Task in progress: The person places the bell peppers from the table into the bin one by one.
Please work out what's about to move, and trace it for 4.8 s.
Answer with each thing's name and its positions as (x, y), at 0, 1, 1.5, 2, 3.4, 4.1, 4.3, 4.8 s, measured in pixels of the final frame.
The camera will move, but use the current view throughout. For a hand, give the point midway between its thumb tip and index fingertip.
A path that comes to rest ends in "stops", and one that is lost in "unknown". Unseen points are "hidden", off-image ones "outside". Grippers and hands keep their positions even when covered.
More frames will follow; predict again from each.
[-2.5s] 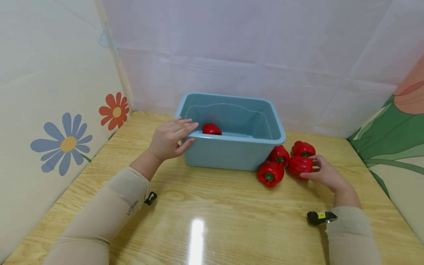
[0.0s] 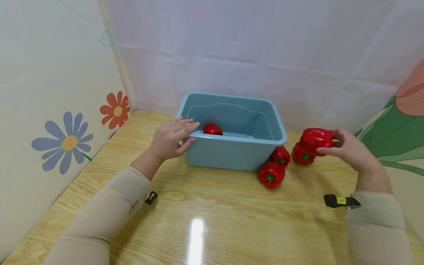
red bell pepper: (316, 141) (317, 131) (312, 126) (303, 121) (277, 118) (268, 118) stops
right hand: (314, 139) (316, 131) (311, 125) (302, 120) (275, 117) (265, 118) stops

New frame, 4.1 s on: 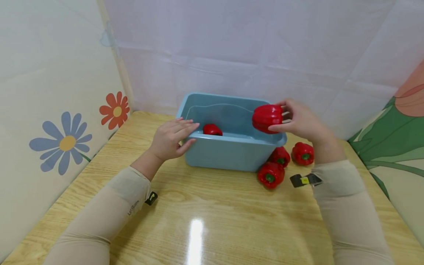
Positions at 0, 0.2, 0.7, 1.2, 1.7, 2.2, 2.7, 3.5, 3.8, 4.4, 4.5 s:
red bell pepper: (267, 119) (266, 119) (264, 120) (264, 121) (255, 129) (247, 137) stops
right hand: (265, 118) (263, 118) (262, 119) (261, 121) (261, 120) (262, 121) (267, 122) (285, 132) (288, 141) (278, 158) (276, 161)

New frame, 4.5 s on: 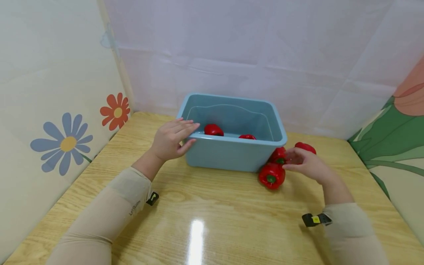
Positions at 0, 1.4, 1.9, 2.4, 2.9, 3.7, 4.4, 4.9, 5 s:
red bell pepper: (272, 175) (272, 176) (272, 176) (272, 176) (273, 175) (291, 163) (302, 154) (305, 147) (306, 146)
right hand: (276, 160) (268, 170) (269, 172) (269, 173) (271, 172) (288, 161) (298, 152) (304, 145) (304, 144)

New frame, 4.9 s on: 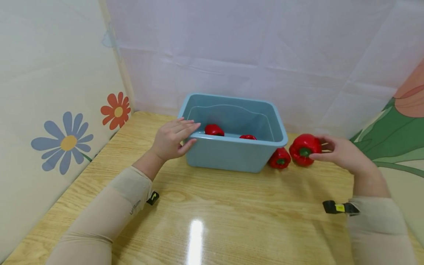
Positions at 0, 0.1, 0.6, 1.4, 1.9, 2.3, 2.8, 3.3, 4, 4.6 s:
red bell pepper: (305, 148) (307, 146) (309, 139) (303, 129) (292, 125) (286, 126) (279, 124) (273, 125) (268, 123) (262, 139)
right hand: (304, 146) (305, 145) (308, 138) (302, 127) (291, 123) (284, 123) (277, 122) (270, 122) (265, 121) (267, 120)

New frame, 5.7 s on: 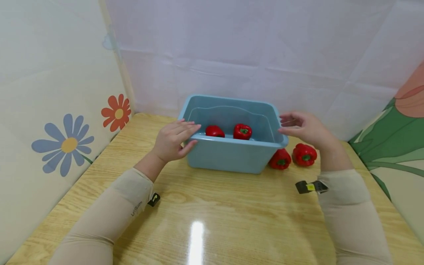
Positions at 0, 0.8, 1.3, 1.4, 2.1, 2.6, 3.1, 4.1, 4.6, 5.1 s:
right hand: (271, 124) (286, 130) (286, 140) (285, 142) (279, 150) (275, 152) (273, 153) (273, 156) stops

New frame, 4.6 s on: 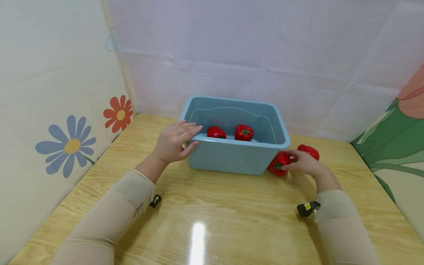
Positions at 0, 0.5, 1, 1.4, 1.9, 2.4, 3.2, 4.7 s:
red bell pepper: (280, 163) (279, 163) (280, 164) (284, 161) (293, 154) (298, 149) (309, 131) hidden
right hand: (275, 158) (275, 159) (277, 159) (282, 156) (291, 150) (295, 145) (308, 126) unknown

